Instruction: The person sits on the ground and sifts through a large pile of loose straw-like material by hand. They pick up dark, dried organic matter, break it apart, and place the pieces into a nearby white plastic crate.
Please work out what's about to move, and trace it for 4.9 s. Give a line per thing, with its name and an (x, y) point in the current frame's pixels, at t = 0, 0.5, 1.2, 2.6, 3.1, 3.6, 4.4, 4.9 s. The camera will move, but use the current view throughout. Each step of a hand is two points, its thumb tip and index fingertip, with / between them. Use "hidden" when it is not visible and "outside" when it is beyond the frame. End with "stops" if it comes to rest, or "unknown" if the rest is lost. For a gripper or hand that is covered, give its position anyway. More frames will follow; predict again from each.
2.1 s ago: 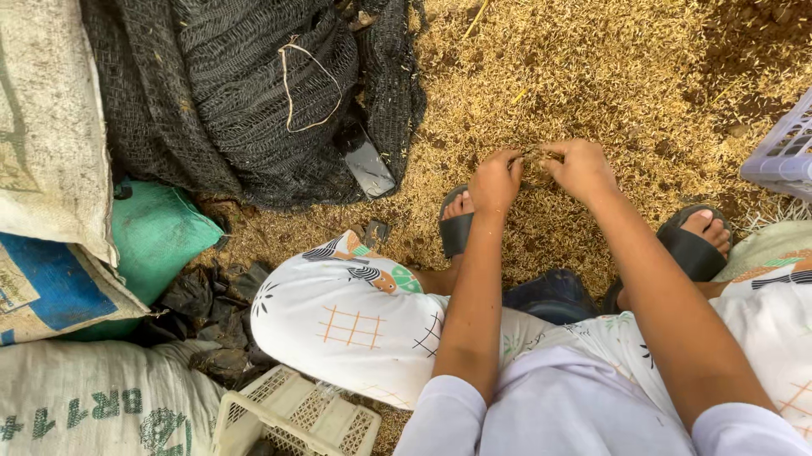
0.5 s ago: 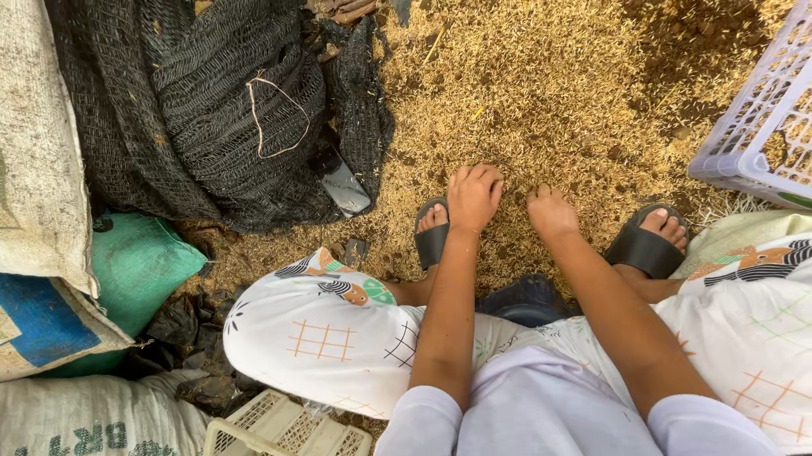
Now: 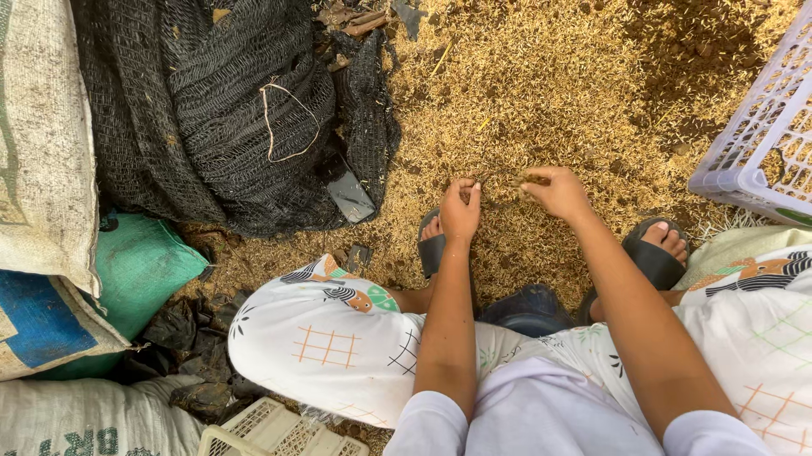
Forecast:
left hand: (478, 185)/(471, 184) (487, 188)/(482, 196) (489, 191)/(484, 198) (490, 181)/(479, 198) (482, 180)/(483, 191) (490, 185)/(487, 204) (495, 189)/(492, 199) (490, 183)/(487, 194)
right hand: (526, 189)/(524, 180) (510, 191)/(502, 170) (503, 197)/(500, 189) (530, 201)/(532, 201) (512, 179)/(509, 170) (511, 200)/(518, 193) (531, 214)/(509, 195) (521, 214)/(497, 189)

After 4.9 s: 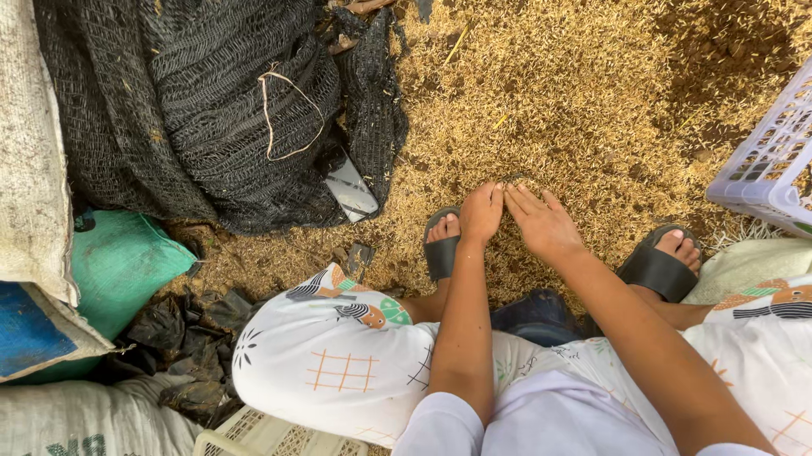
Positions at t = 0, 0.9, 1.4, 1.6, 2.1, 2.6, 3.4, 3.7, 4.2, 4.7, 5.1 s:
small black planting bag: (513, 190) (511, 198) (526, 187) (528, 192) (525, 195) (536, 192) (541, 193) (596, 188) hidden outside outside
left hand: (499, 188)/(495, 199) (488, 182)/(488, 175) (516, 177)/(518, 174) (517, 183)/(519, 181) (503, 179)/(496, 189) (515, 178)/(508, 167) (504, 184)/(498, 189) (509, 162)/(504, 170) (544, 145)/(549, 149) (474, 170)/(476, 170) (439, 202)/(431, 202)
right hand: (531, 223)/(507, 195) (519, 217)/(534, 183) (520, 226)/(519, 185) (535, 234)/(519, 194) (517, 223)/(505, 189) (594, 228)/(625, 225) (532, 219)/(520, 181) (534, 179)/(565, 160) outside outside (778, 197)/(792, 187)

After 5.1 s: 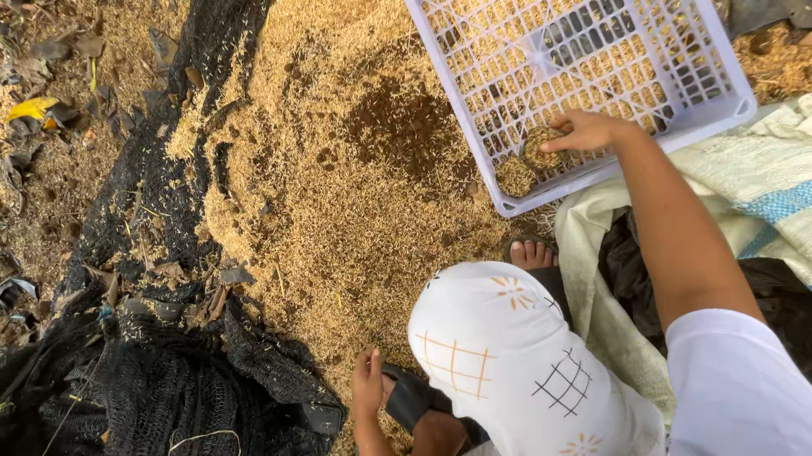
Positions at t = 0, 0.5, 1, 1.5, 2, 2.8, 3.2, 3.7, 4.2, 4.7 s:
small black planting bag: (546, 148) (572, 160) (580, 187) stops
crumpled dark plastic bag: hidden hidden hidden hidden hidden (726, 245) (787, 245) outside (738, 265) (764, 271)
left hand: (376, 353)/(376, 353) (491, 347)/(493, 347) (533, 323)/(535, 322) (524, 322)/(524, 319) (490, 334)/(491, 331) (495, 330)/(496, 329) (491, 327)/(492, 327) (476, 319)/(477, 319) (476, 325)/(478, 325) (508, 329)/(509, 329)
right hand: (545, 151)/(558, 125) (566, 167)/(566, 141) (578, 155)/(577, 120) (770, 206)/(771, 173) (781, 258)/(763, 228) (729, 240)/(742, 227) (810, 243)/outside outside (744, 232)/(733, 215) (737, 247)/(739, 239)

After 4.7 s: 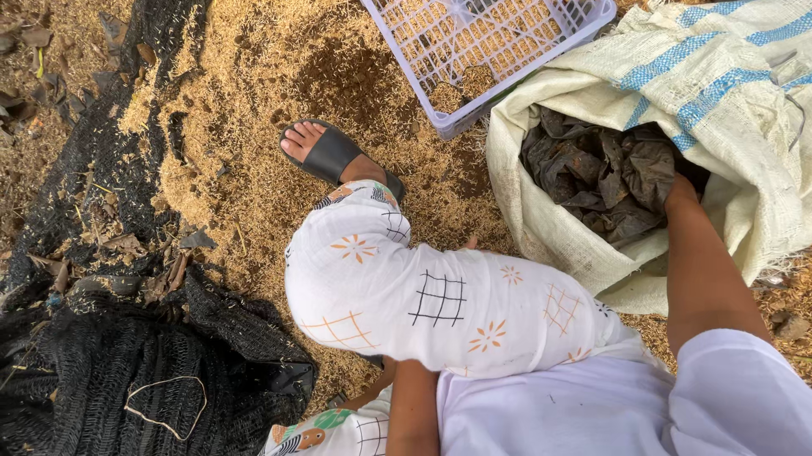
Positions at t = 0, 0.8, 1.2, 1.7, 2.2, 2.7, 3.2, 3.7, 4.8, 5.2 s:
small black planting bag: hidden (694, 117) outside (358, 237) (342, 249) (336, 250) (362, 245) (363, 240) (363, 283) (350, 282)
left hand: (452, 267)/(455, 270) (448, 268)/(451, 272) (395, 225)/(397, 231) (324, 271)/(323, 254) (313, 275)/(312, 272) (335, 256)/(321, 256) (355, 252)/(357, 252) (362, 261)/(356, 264) (367, 296)/(351, 287) (356, 295)/(339, 285)
right hand: (652, 186)/(655, 180) (717, 119)/(694, 118) outside (362, 218)/(355, 211) (370, 223)/(361, 217) (363, 227)/(358, 230) (369, 225)/(370, 222) (378, 248)/(373, 244) (369, 228)/(357, 213) (417, 277)/(397, 260)

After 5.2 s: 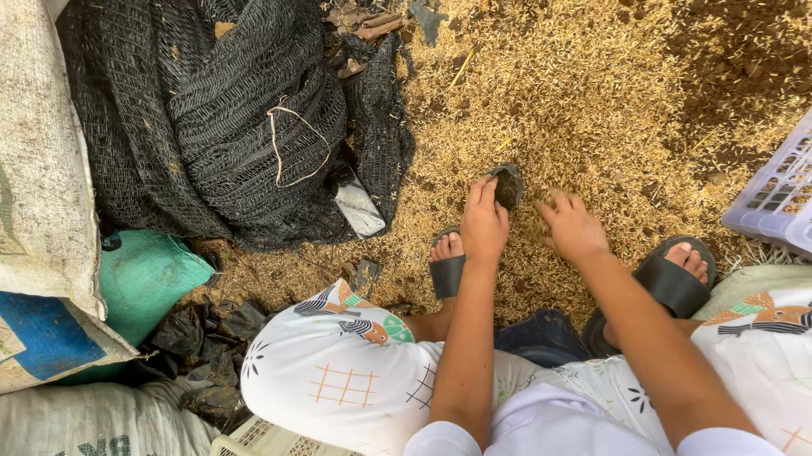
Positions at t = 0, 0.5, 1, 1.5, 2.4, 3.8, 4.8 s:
small black planting bag: (505, 186) (512, 195) (503, 194) (504, 211) (495, 205) (512, 211) (520, 220)
left hand: (496, 202)/(493, 178) (511, 212)/(510, 187) (500, 216)/(495, 189) (505, 217)/(504, 209) (483, 210)/(490, 199) (499, 214)/(502, 199) (520, 210)/(515, 192)
right hand: (543, 237)/(541, 203) (532, 198)/(549, 172) (512, 187)/(525, 173) (517, 182)/(532, 171) (508, 202)/(522, 190) (525, 210)/(524, 206) (573, 232)/(586, 209)

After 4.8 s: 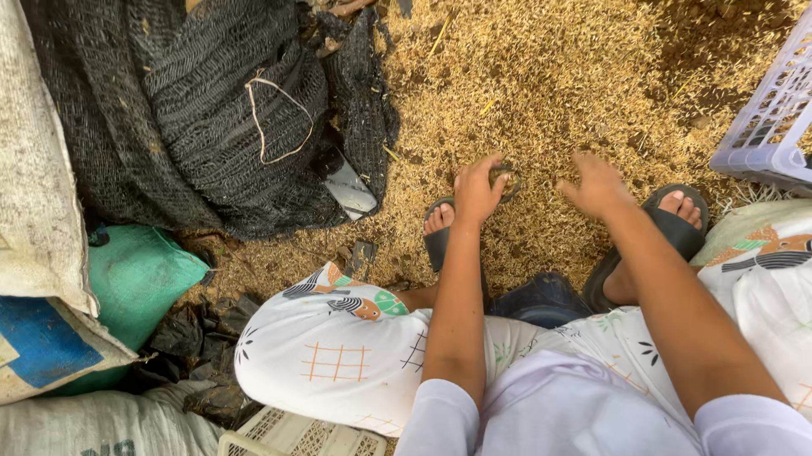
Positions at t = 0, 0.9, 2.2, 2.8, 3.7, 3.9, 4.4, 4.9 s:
small black planting bag: (504, 182) (490, 178) (485, 195) (486, 181) (490, 177) (493, 182) stops
left hand: (503, 173)/(497, 155) (477, 167)/(474, 160) (466, 191)/(467, 201) (468, 195)/(456, 191) (471, 172)/(472, 163) (475, 173)/(471, 164) (474, 182)/(465, 177) (475, 176)/(474, 167)
right hand: (556, 189)/(569, 167) (490, 173)/(491, 165) (500, 200)/(482, 200) (492, 197)/(490, 197) (497, 210)/(479, 181) (509, 178)/(496, 160) (545, 193)/(535, 181) (498, 200)/(497, 177)

